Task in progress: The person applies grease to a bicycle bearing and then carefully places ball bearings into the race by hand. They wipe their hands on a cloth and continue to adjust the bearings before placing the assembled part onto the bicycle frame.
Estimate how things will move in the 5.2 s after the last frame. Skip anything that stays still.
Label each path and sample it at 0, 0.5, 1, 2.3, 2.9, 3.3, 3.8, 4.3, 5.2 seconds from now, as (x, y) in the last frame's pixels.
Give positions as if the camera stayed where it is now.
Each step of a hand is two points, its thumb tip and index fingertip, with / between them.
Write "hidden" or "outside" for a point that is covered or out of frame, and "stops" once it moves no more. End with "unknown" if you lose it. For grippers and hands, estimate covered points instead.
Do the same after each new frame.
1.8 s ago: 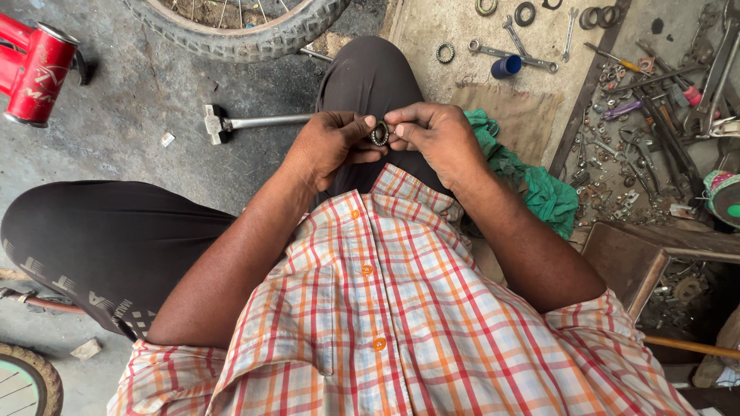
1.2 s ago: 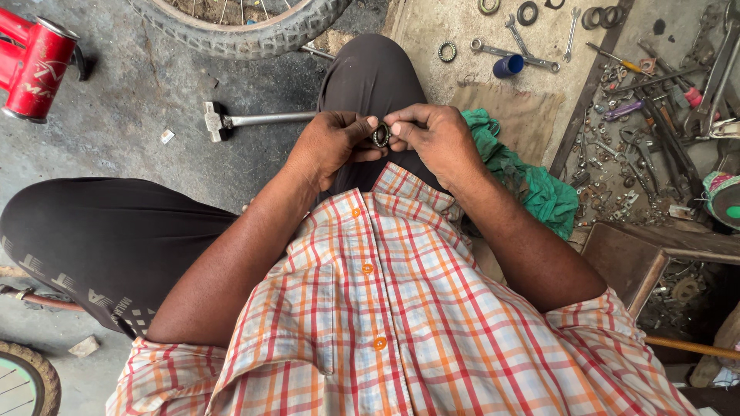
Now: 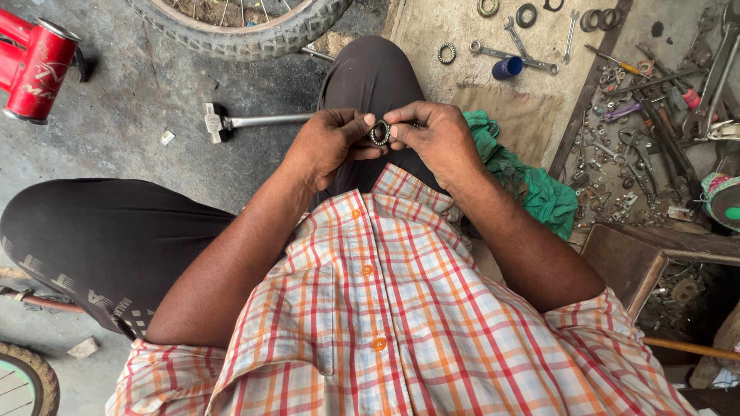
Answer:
right hand: (393, 128)/(387, 118) (394, 125)/(389, 118) (396, 120)/(390, 117) (416, 122)/(411, 118) (400, 128)/(393, 116) (397, 130)/(392, 121) (396, 130)/(393, 122) (395, 117)/(391, 112) (390, 132)/(384, 121)

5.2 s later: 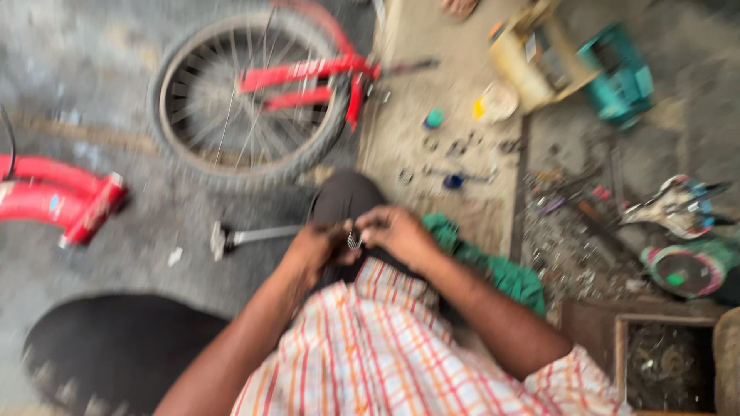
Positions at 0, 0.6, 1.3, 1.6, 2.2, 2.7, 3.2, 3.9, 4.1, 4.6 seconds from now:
ball bearing ring: (354, 239) (356, 238) (357, 238) (355, 239) (356, 240) (356, 236) (361, 225) (357, 223) (355, 215) (354, 211)
left hand: (347, 221)/(354, 235) (349, 219)/(356, 236) (351, 220)/(358, 236) (349, 221)/(355, 236) (348, 223)/(354, 237) (347, 218)/(357, 233) (348, 214)/(357, 225) (347, 214)/(341, 210) stops
right hand: (366, 233)/(361, 225) (368, 233)/(360, 222) (369, 231)/(361, 222) (372, 228)/(361, 221) (371, 233)/(359, 222) (366, 229)/(360, 219) (378, 216)/(370, 205) (376, 233)/(359, 224) (371, 242)/(358, 225) (391, 228)/(371, 207)

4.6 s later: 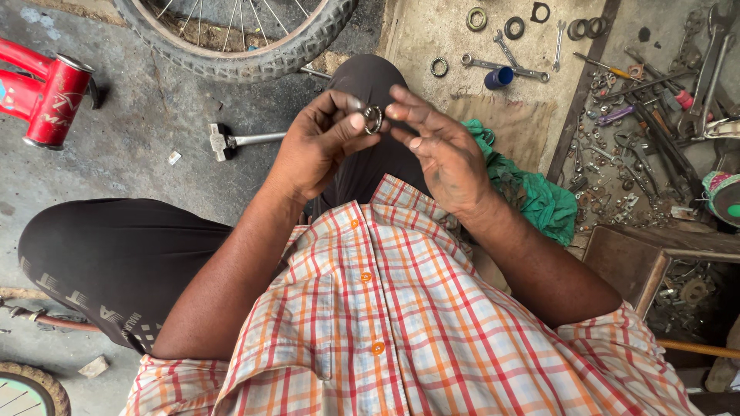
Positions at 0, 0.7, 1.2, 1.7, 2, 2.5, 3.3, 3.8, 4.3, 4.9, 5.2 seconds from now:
ball bearing ring: (372, 119) (369, 133) (372, 138) (376, 137) (382, 139) (391, 130) (390, 120) (399, 129) (399, 130) (402, 140) (400, 144)
small blue container: (498, 79) (498, 79) (498, 79) (498, 79) (498, 79) (502, 78) (491, 105) (508, 69) (504, 78) stops
stained green cloth: (515, 185) (515, 185) (515, 185) (508, 195) (510, 200) (513, 192) stops
left hand: (358, 117)/(359, 110) (347, 111)/(367, 129) (347, 113)/(370, 131) (358, 121)/(365, 138) (365, 126)/(369, 140) (374, 120)/(379, 130) (371, 112)/(381, 120) (381, 119)/(388, 130) (381, 117)/(388, 131) (385, 124)/(393, 136) (385, 126)/(393, 139)
right hand: (419, 144)/(396, 114) (437, 163)/(380, 119) (422, 191)/(381, 124) (468, 148)/(477, 120) (456, 169)/(463, 161) (489, 92)/(516, 60) (485, 115)/(500, 88) (499, 76)/(518, 56) (495, 85)/(520, 59) (414, 122)/(410, 130) (410, 126)/(409, 135)

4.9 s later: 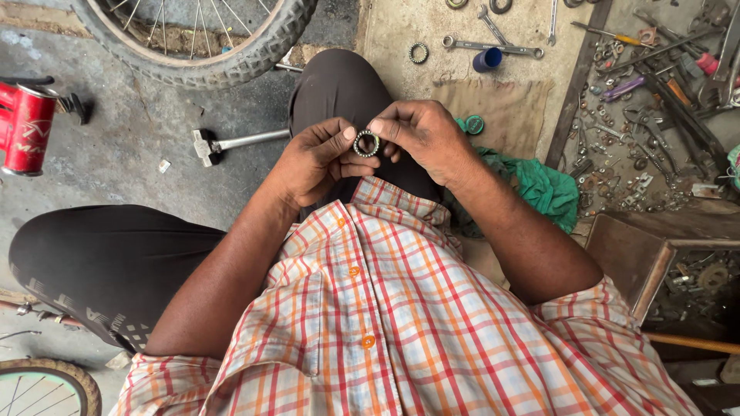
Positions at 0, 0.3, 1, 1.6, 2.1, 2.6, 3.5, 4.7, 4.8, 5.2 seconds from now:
ball bearing ring: (367, 143) (364, 148) (363, 150) (360, 139) (361, 139) (352, 122) (352, 86) (351, 100) (353, 101) (357, 106)
small blue container: (488, 60) (488, 60) (488, 60) (488, 60) (488, 60) (460, 83) (379, 148) (574, 53) stops
teal container cap: (474, 124) (474, 124) (474, 124) (474, 124) (496, 106) (487, 58) (390, 148) (587, 48) (590, 46) (586, 51)
left hand: (348, 127)/(359, 139) (348, 129)/(358, 143) (348, 131)/(359, 142) (341, 126)/(349, 138) (343, 127)/(348, 136) (329, 112)/(338, 121) (336, 81)/(344, 88) (331, 96)/(337, 106) (334, 97)/(340, 106) (340, 100)/(345, 109)
right hand: (375, 124)/(374, 131) (371, 129)/(373, 138) (355, 138)/(368, 142) (502, 113)/(501, 104) (487, 115)/(507, 85) (480, 75)/(494, 45) (366, 172)/(377, 128) (571, 52)/(600, 28) (573, 49)/(611, 17) (428, 50)/(432, 41)

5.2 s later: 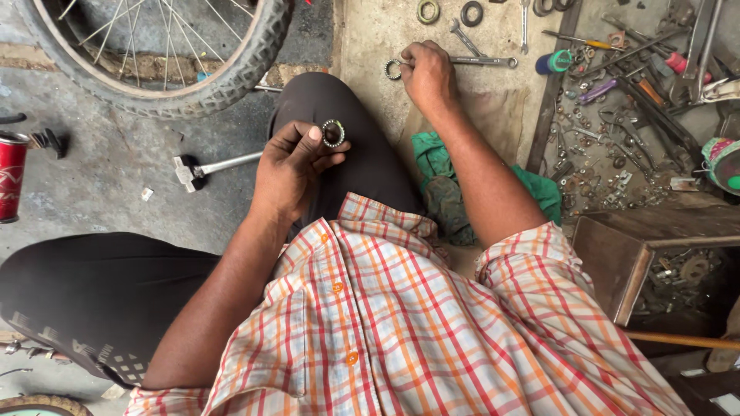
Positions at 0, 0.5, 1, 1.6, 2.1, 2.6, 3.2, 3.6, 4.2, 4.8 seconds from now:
ball bearing ring: (333, 133) (318, 132) (317, 134) (328, 143) (328, 149) (331, 152) stops
left hand: (315, 129)/(321, 137) (298, 129)/(306, 139) (297, 128)/(306, 139) (310, 134)/(321, 143) (311, 138)/(320, 150) stops
right hand: (404, 65)/(406, 56) (401, 57)/(401, 57) (397, 56)/(402, 55) (342, 129)/(342, 127) (340, 138)/(342, 135) (340, 138)/(342, 139) (345, 133)/(347, 138) (345, 130)/(341, 136) (349, 144)/(348, 142) (416, 97)/(420, 92)

